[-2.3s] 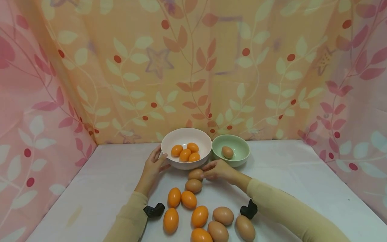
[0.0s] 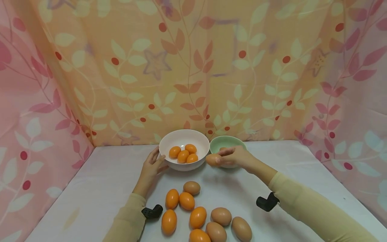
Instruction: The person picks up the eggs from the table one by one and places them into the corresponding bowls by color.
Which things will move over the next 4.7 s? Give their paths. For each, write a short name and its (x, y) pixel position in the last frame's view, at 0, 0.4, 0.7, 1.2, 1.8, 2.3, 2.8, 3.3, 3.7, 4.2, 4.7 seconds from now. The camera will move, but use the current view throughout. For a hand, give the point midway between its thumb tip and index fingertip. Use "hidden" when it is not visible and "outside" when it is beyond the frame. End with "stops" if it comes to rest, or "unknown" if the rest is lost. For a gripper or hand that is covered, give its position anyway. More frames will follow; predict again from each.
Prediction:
brown egg: (213, 159) (220, 152) (221, 151) (220, 152) (220, 153) (220, 154) (220, 155) (221, 156) stops
right hand: (216, 158) (221, 150) (223, 149) (222, 150) (221, 152) (220, 154) (221, 157) (221, 159) (223, 158) (222, 153) (226, 165)

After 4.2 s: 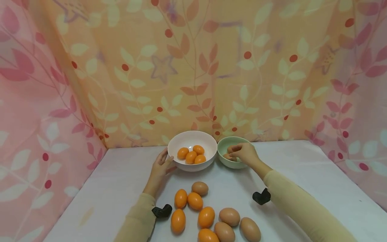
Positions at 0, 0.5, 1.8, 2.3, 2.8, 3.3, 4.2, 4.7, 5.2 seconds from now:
brown egg: (250, 229) (250, 229) (250, 229) (250, 229) (249, 229) (249, 230) (250, 229) (248, 214) (244, 194)
right hand: (229, 153) (233, 165) (250, 211) (252, 222) (249, 227) (248, 228) (250, 227) (247, 212) (244, 192)

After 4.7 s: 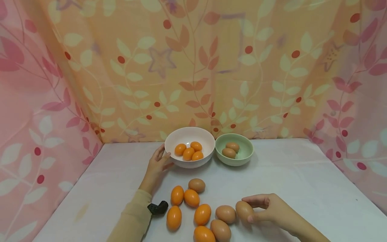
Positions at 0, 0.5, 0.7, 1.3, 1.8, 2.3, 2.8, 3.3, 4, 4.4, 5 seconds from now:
brown egg: (245, 212) (242, 192) (241, 185) (236, 160) (235, 151) (232, 146) (230, 143) (228, 142) (227, 143) (226, 143) (224, 145)
right hand: (245, 210) (242, 191) (240, 183) (236, 158) (235, 149) (232, 144) (230, 141) (228, 140) (227, 140) (226, 141) (224, 143)

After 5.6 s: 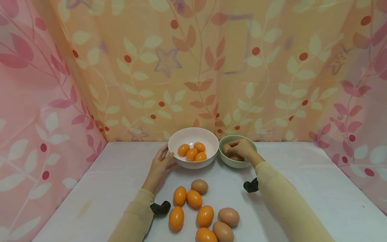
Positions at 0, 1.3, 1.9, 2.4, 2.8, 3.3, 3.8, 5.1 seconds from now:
right hand: (226, 149) (233, 151) (232, 175) (230, 190) (232, 195) (232, 202) (230, 210) (228, 216)

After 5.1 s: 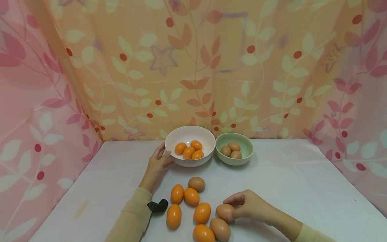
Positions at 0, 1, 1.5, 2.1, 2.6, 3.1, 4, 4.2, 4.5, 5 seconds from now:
brown egg: (226, 213) (222, 180) (225, 166) (227, 156) (228, 150) (230, 144) (233, 143) stops
right hand: (225, 213) (222, 179) (224, 164) (227, 154) (227, 147) (229, 143) (233, 141) stops

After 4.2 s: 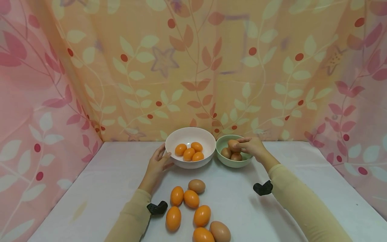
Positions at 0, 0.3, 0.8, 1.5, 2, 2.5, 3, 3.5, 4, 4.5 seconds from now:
right hand: (234, 143) (234, 145) (234, 145) (234, 146) (234, 146) (229, 145) (219, 158) (209, 171) (202, 177) (200, 180)

